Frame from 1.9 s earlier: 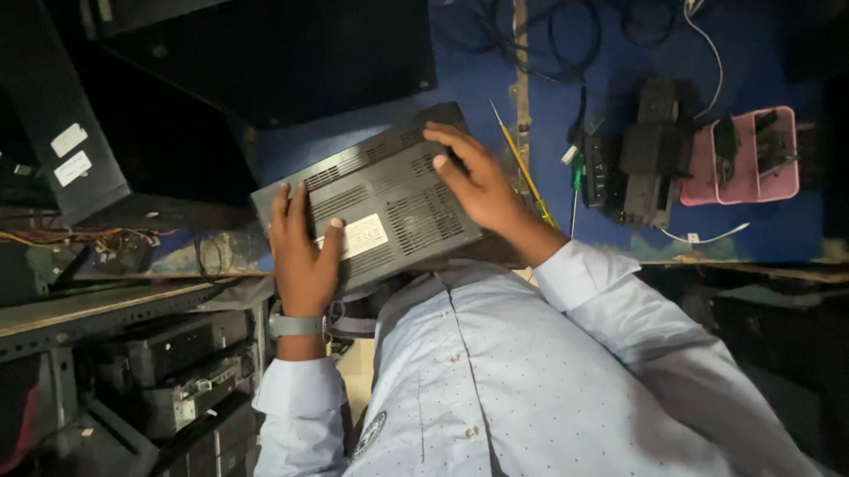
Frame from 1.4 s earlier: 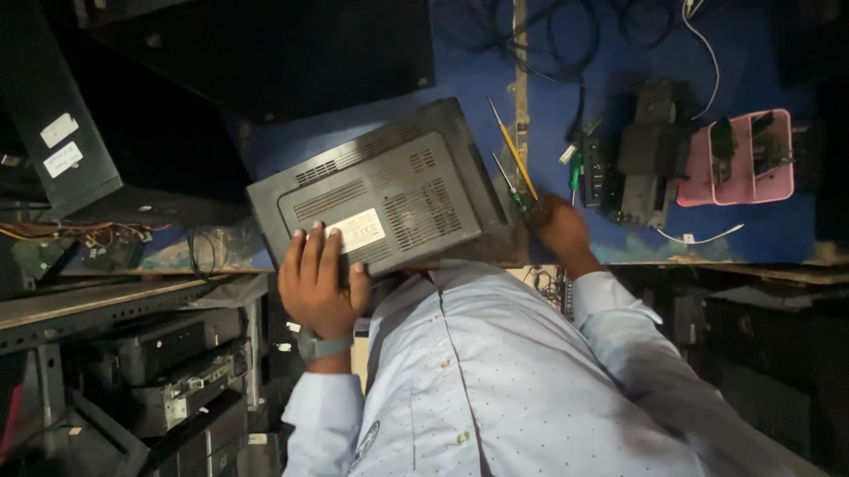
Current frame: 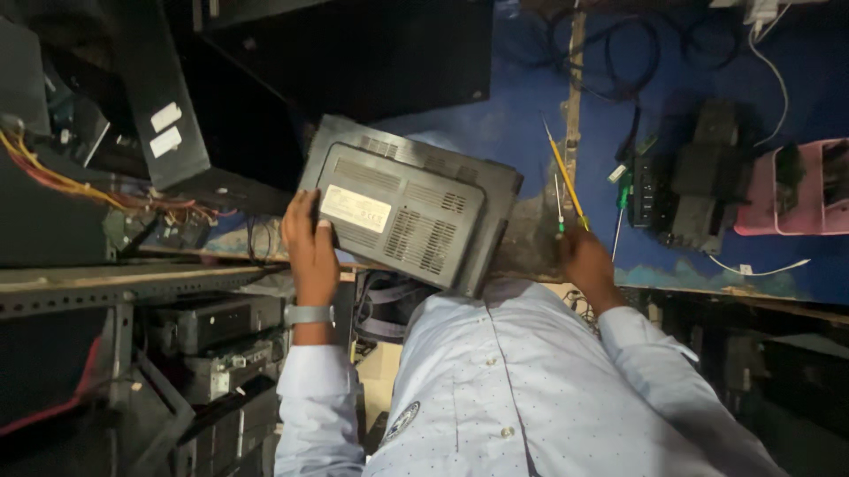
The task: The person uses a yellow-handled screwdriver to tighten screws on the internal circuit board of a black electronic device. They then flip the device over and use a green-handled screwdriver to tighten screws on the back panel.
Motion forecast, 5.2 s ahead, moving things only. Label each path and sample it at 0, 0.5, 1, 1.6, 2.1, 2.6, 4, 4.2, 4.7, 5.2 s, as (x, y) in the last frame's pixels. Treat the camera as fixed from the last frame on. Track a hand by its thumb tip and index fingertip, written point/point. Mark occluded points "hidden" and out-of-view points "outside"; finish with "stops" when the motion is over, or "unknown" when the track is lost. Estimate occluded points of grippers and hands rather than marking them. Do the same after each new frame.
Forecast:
green-handled screwdriver: (560, 225) (564, 262) (575, 279) (518, 292) (476, 304) (485, 313) (537, 338) (538, 335) (537, 331) (537, 326)
small silver screw: hidden hidden hidden hidden (421, 255) (429, 267) (478, 310) (482, 306) (476, 297) (479, 293)
left hand: (321, 220)/(313, 191) (340, 48)/(338, 27) outside (420, 215)/(431, 210) (412, 255)/(429, 242) (420, 265)/(434, 256) (476, 317)/(486, 304) (476, 309)/(486, 299) (479, 305)/(488, 292) (485, 306)/(493, 291)
right hand: (561, 236)/(564, 231) (561, 277)/(571, 268) (564, 304)/(573, 296) (523, 321)/(526, 304) (485, 327)/(497, 310) (495, 336)/(502, 320) (558, 344)/(550, 357) (559, 342)/(551, 353) (557, 339)/(550, 349) (557, 336)/(550, 344)

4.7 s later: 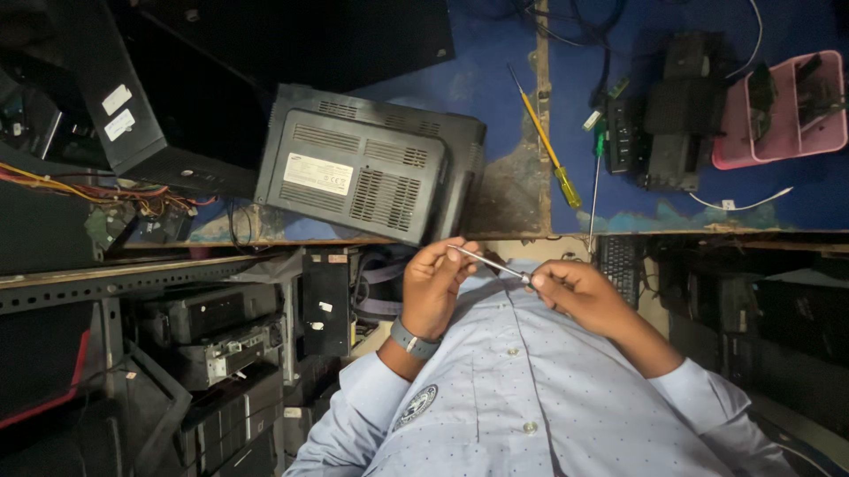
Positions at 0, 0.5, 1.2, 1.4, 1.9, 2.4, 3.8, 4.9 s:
green-handled screwdriver: (515, 274) (515, 270) (499, 240) (497, 239) (496, 239) (495, 240) (497, 230) (495, 226)
small silver screw: (450, 245) (452, 240) (441, 214) stops
left hand: (453, 252)/(462, 239) (458, 252)/(467, 238) (396, 237)/(385, 220) stops
right hand: (535, 280)/(530, 293) (535, 278)/(530, 288) (519, 251)/(519, 252) (518, 250)/(517, 251) (516, 250)/(514, 252) (512, 250)/(512, 255) (519, 239)/(526, 239) (516, 248)/(526, 232)

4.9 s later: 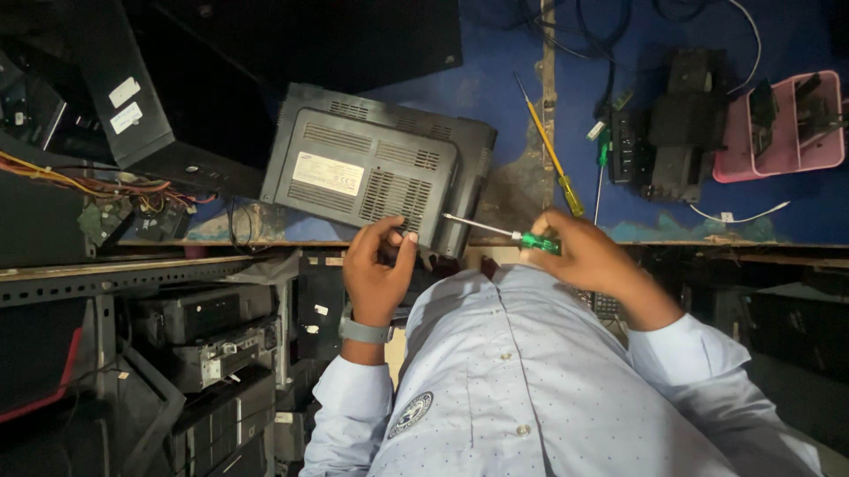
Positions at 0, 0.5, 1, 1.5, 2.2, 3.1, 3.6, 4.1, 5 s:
left hand: (412, 236)/(401, 220) (413, 235)/(402, 220) (414, 236)/(402, 222) (416, 236)/(406, 221) (414, 243)/(413, 231) (415, 245)/(415, 232) (417, 244)/(416, 232) (419, 245)/(418, 230) (425, 249)/(424, 242)
right hand: (526, 256)/(536, 240) (524, 253)/(534, 248) (529, 244)/(535, 246) (527, 243)/(539, 242) (520, 231)/(527, 253) (532, 225)/(541, 229) (525, 221)/(542, 240) (527, 231)/(536, 253) (525, 235)/(534, 260)

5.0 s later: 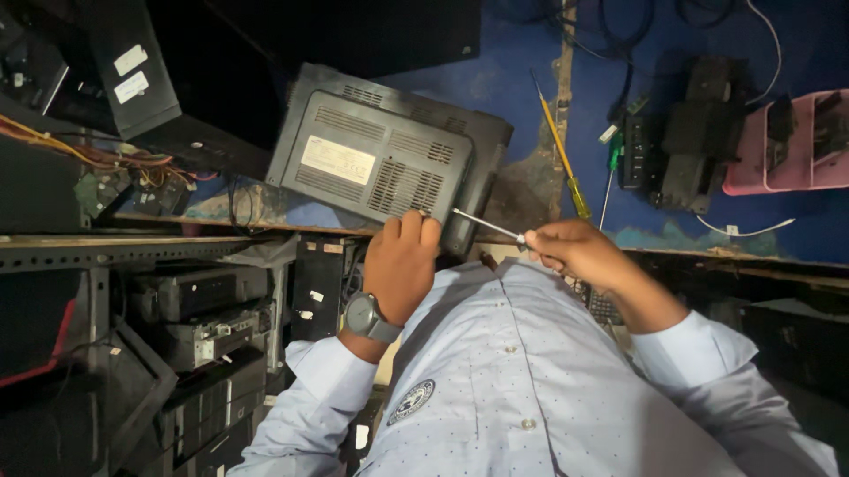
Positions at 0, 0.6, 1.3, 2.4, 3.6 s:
black electronic device with vents and white label: (389, 158) (379, 163) (362, 156) stops
green-handled screwdriver: (513, 235) (530, 242) (541, 255) (456, 251) (449, 260)
left hand: (430, 242)/(429, 235) (416, 212)/(406, 212) outside (341, 175)/(358, 167) (364, 199)/(384, 199)
right hand: (530, 235)/(537, 262) (546, 246)/(544, 269) (556, 279)/(539, 292) (465, 272)/(463, 272) (447, 291)/(457, 287)

